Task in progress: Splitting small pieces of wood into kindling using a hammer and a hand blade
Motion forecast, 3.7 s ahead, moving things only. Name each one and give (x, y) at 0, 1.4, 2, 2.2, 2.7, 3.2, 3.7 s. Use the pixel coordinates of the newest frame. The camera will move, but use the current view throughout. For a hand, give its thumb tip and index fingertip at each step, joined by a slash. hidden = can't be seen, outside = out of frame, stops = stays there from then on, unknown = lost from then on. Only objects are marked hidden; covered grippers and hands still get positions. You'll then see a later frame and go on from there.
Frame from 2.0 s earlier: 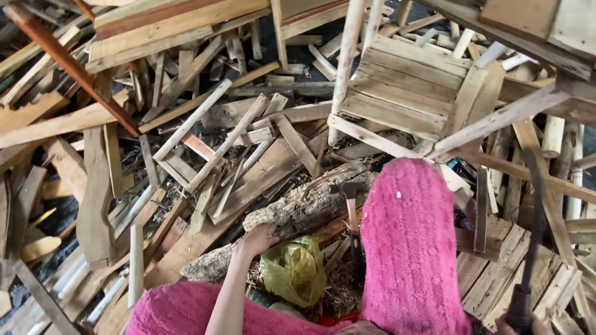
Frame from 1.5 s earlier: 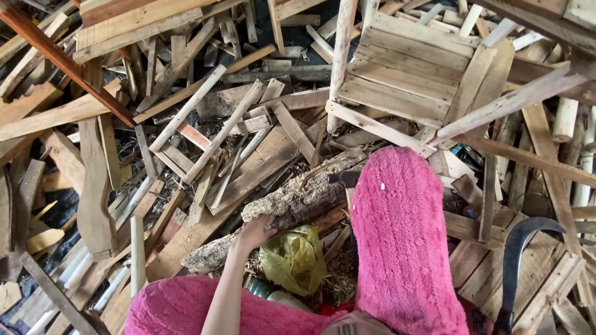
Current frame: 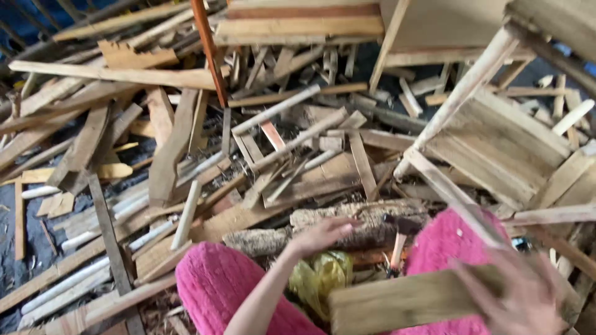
light plank with nailed cross strip: (419, 300) (389, 266) (389, 249) (387, 241) (383, 238) (373, 246) (366, 249)
left hand: (347, 228)/(360, 224) (338, 220)/(347, 209) (351, 239)/(356, 229) (355, 243)/(357, 237) (351, 241)/(355, 232) (345, 219)/(347, 210) (362, 228)/(365, 221)
right hand: (464, 272)/(474, 261) (394, 238)/(398, 218) (380, 249)/(387, 233) (383, 251)/(391, 229) (374, 251)/(395, 232) (386, 235)/(398, 225) (381, 232)/(389, 220)

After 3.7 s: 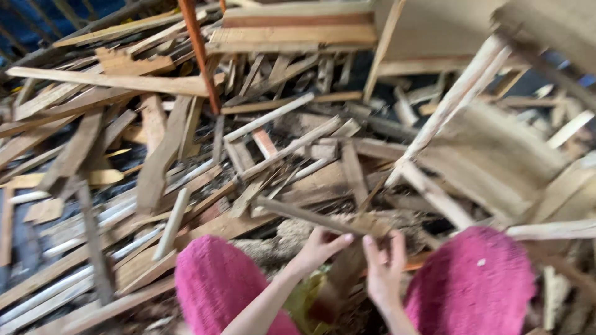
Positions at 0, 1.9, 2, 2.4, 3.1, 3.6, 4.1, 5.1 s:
light plank with nailed cross strip: (352, 259) hidden hidden (339, 236) (391, 230) (409, 231) (397, 235) (420, 230)
short dark brown plank: hidden outside (546, 151) (348, 196) (351, 227) (357, 231) (358, 239) (339, 228)
right hand: (367, 240)/(376, 228) outside (557, 223)/(566, 210) (371, 249)/(375, 232) (397, 253)/(392, 249) (419, 246)/(412, 234) (407, 245)/(398, 234) (434, 233)/(425, 229)

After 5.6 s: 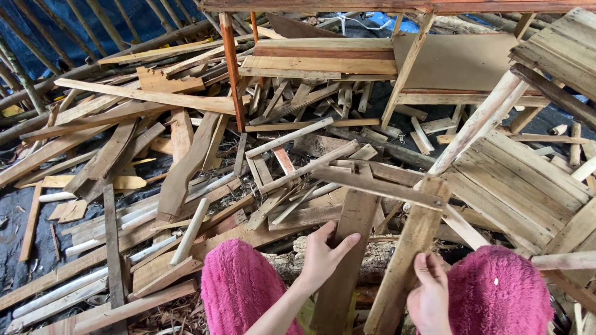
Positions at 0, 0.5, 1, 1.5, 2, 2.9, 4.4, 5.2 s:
light plank with nailed cross strip: (408, 256) (385, 259) (382, 259) (381, 263) (379, 264) (377, 270) (381, 272) (385, 270)
short dark brown plank: (346, 249) (341, 256) (346, 257) (344, 263) (344, 261) (342, 272) (346, 276) (347, 274)
left hand: (356, 239)/(350, 234) (353, 236)/(351, 225) (355, 246)/(356, 236) (355, 249)/(356, 244) (356, 249)/(355, 241) (361, 246)/(359, 240) (365, 255)/(360, 249) (328, 233)/(338, 216)
right hand: (422, 259)/(415, 253) (397, 262)/(390, 253) (382, 268)/(377, 255) (374, 271)/(371, 258) (376, 272)/(372, 260) (364, 276)/(364, 265) (365, 284)/(366, 263) (362, 287)/(365, 264)

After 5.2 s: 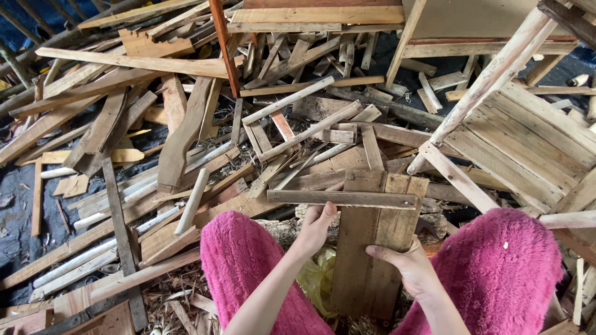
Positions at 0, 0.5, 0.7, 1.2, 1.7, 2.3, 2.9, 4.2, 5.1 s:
light plank with nailed cross strip: (394, 237) (393, 239) (391, 239) (378, 249) (372, 256) (359, 255) (360, 257) (355, 252) (357, 261)
short dark brown plank: (355, 242) (354, 243) (354, 243) (348, 243) (347, 252) (335, 252) (337, 248) (332, 248) (333, 255)
left hand: (333, 203)/(344, 184) (330, 202)/(343, 185) (329, 202)/(342, 186) (343, 205)/(331, 200) (352, 236)/(333, 233) (342, 244)/(338, 241) (348, 245)/(341, 241) (341, 259)/(335, 253) (312, 290)/(309, 285)
right hand: (370, 254)/(373, 231) (370, 256)/(372, 234) (370, 255)/(372, 233) (359, 239)/(371, 234) (353, 243)/(370, 245) (344, 239)/(355, 241) (347, 238)/(355, 240) (344, 230)/(353, 238) (345, 243)/(358, 247)

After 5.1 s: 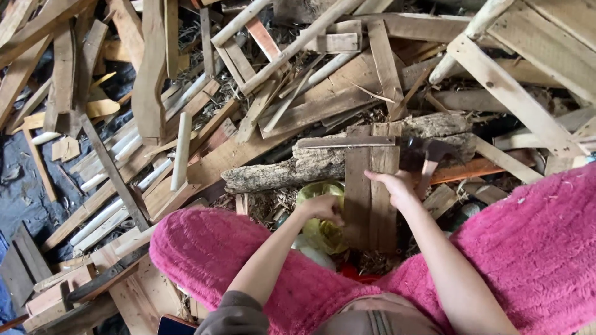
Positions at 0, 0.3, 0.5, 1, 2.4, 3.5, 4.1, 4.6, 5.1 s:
small metal nail: hidden hidden hidden hidden hidden hidden hidden (353, 184) (349, 149)
left hand: (339, 226)/(334, 220) (308, 205)/(310, 210) (312, 207)/(313, 210) (314, 207)/(312, 208) (343, 207)/(344, 197) (307, 206)/(306, 207) (342, 204)/(334, 199) (356, 184)/(357, 180) (351, 147)/(350, 150)

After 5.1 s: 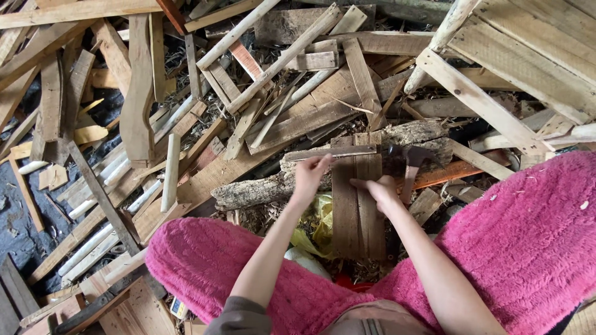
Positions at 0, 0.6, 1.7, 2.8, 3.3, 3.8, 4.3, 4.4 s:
small metal nail: (331, 158) (324, 149) (330, 152) (332, 151) (336, 150) (336, 152) (342, 152) (342, 151)
left hand: (332, 156)/(332, 159) (327, 142)/(325, 142) (338, 150)/(333, 148) (336, 148)/(332, 145) (340, 152)/(336, 148) (341, 153)/(338, 149) stops

